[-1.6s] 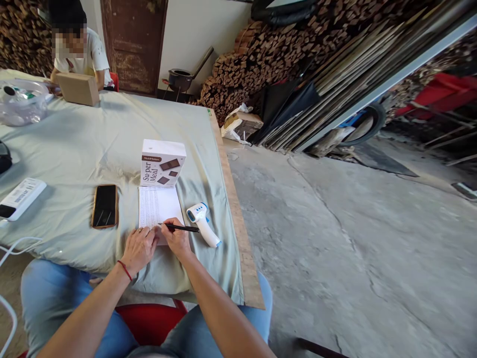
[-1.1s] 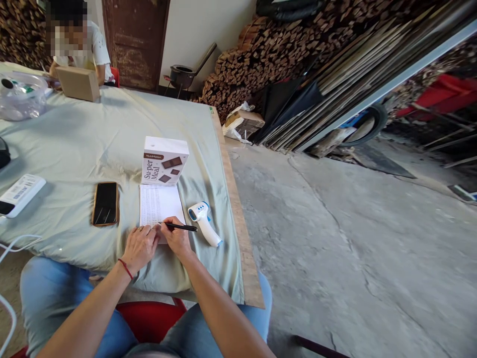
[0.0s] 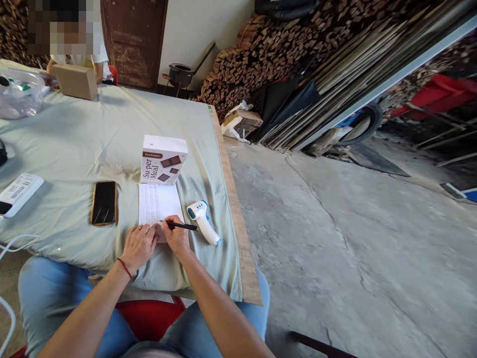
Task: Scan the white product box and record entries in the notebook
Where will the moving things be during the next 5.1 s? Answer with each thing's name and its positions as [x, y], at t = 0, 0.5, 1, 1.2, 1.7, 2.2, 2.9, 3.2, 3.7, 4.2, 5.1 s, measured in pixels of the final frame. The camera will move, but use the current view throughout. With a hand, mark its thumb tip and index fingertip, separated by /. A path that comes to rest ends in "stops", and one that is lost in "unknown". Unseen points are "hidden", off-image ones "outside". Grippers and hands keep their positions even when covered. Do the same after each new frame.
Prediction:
white and blue handheld scanner (infrared thermometer): [203, 221] [203, 221] [203, 221] [203, 221] [203, 221] [193, 200] [176, 167] [176, 168] [175, 169] [177, 166] [201, 208]
left hand: [154, 235]/[157, 226] [154, 235]/[157, 226] [154, 235]/[158, 226] [149, 232]/[154, 226] [143, 236]/[146, 222] [145, 232]/[145, 216] stops
right hand: [164, 222]/[164, 223] [165, 222]/[164, 224] [166, 221]/[165, 224] [171, 219]/[166, 216] [187, 220]/[178, 211] [186, 204]/[186, 202] [167, 175]/[167, 176] [167, 176]/[167, 177] [166, 175]/[166, 176] [165, 175]/[166, 179] [193, 217]/[195, 214]

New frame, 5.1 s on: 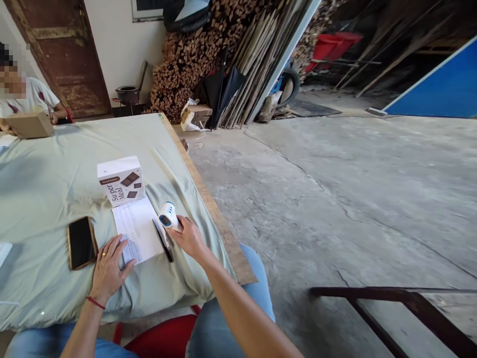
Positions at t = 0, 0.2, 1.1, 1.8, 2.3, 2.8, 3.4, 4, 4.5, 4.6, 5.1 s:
white and blue handheld scanner (infrared thermometer): [171, 219] [176, 217] [176, 228] stops
right hand: [168, 230]/[171, 225] [175, 227]/[178, 218] [161, 238]/[155, 232] [146, 240]/[148, 239] [146, 248]/[145, 245] [146, 247]/[147, 248] stops

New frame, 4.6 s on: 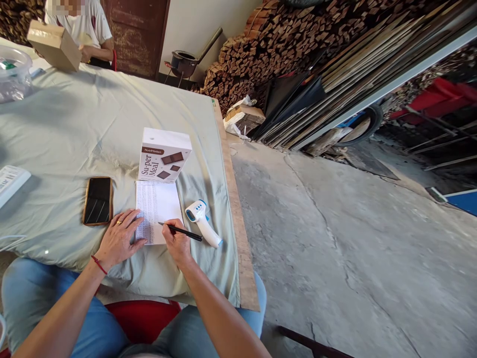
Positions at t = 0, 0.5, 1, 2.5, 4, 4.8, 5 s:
black pen: [181, 231] [179, 231] [181, 231] [171, 234] stops
white and blue handheld scanner (infrared thermometer): [203, 222] [203, 222] [203, 222] [200, 216] [172, 169] stops
right hand: [165, 225]/[163, 228] [164, 225]/[163, 228] [165, 225]/[164, 229] [197, 232]/[190, 225] [162, 177]/[166, 180] [162, 175]/[166, 178] [165, 182]/[167, 183]

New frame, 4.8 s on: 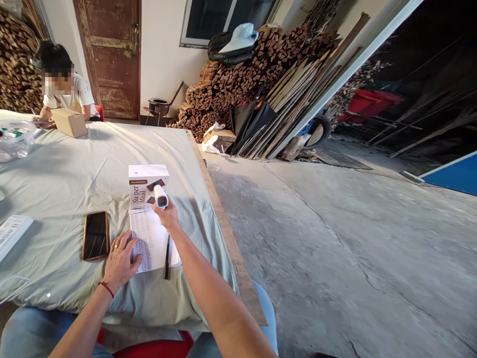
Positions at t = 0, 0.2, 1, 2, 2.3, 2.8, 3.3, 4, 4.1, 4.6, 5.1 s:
black pen: [167, 258] [167, 258] [167, 258] [177, 260] stops
white and blue handheld scanner (infrared thermometer): [161, 198] [160, 201] [192, 231] stops
left hand: [136, 253]/[138, 240] [136, 253]/[138, 240] [139, 256]/[139, 242] [144, 262]/[143, 245] stops
right hand: [152, 204]/[156, 206] [156, 210]/[157, 210] [175, 246]/[163, 244] [159, 255]/[160, 257] stops

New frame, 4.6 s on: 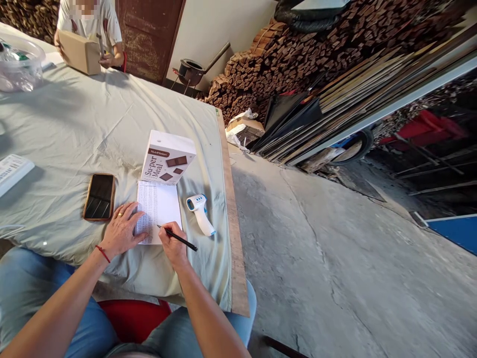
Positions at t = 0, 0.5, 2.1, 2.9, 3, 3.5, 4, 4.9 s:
black pen: [177, 238] [178, 238] [167, 223] [167, 223] [167, 223] [167, 223] [168, 227] [184, 230]
white and blue handheld scanner (infrared thermometer): [200, 214] [200, 214] [178, 165] [176, 163] [179, 165] [193, 200] [197, 212] [197, 212]
left hand: [144, 231]/[144, 214] [145, 231]/[145, 215] [138, 213]/[141, 205] [137, 212]/[139, 204] [137, 212]/[139, 204] [138, 214]/[140, 206] [138, 218]/[141, 209] [137, 219]/[141, 210]
right hand: [161, 228]/[162, 232] [162, 227]/[163, 232] [167, 172]/[167, 170] [164, 170]/[166, 168] [165, 171]/[167, 168] [185, 207]/[189, 206] [172, 216]/[166, 219] [162, 224]/[162, 226]

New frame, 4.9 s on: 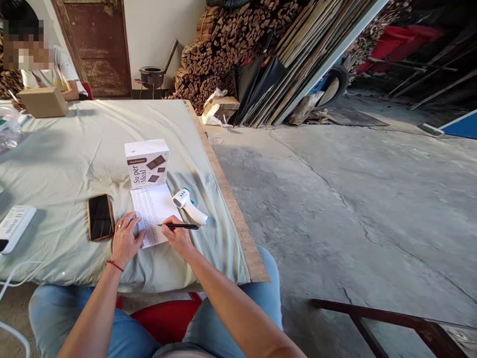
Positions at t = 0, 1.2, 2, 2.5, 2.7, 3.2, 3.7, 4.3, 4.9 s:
black pen: [180, 226] [177, 227] [178, 227] [179, 227] [179, 227] [184, 227] [164, 233] stops
white and blue handheld scanner (infrared thermometer): [189, 206] [189, 206] [189, 206] [189, 206] [189, 206] [189, 206] [189, 206] [181, 197] [155, 176]
left hand: [140, 230]/[141, 220] [141, 230]/[142, 221] [141, 230]/[142, 221] [141, 230]/[141, 221] [141, 230]/[141, 221] [141, 230]/[141, 220] [144, 233]/[142, 219] [151, 239]/[150, 227] [144, 238]/[151, 234]
right hand: [162, 227]/[163, 229] [162, 228]/[164, 231] [163, 227]/[166, 231] [165, 226]/[167, 230] [164, 227]/[166, 231] [168, 222]/[165, 223] [169, 223]/[157, 218] [181, 207]/[184, 203] [151, 185]/[156, 187]

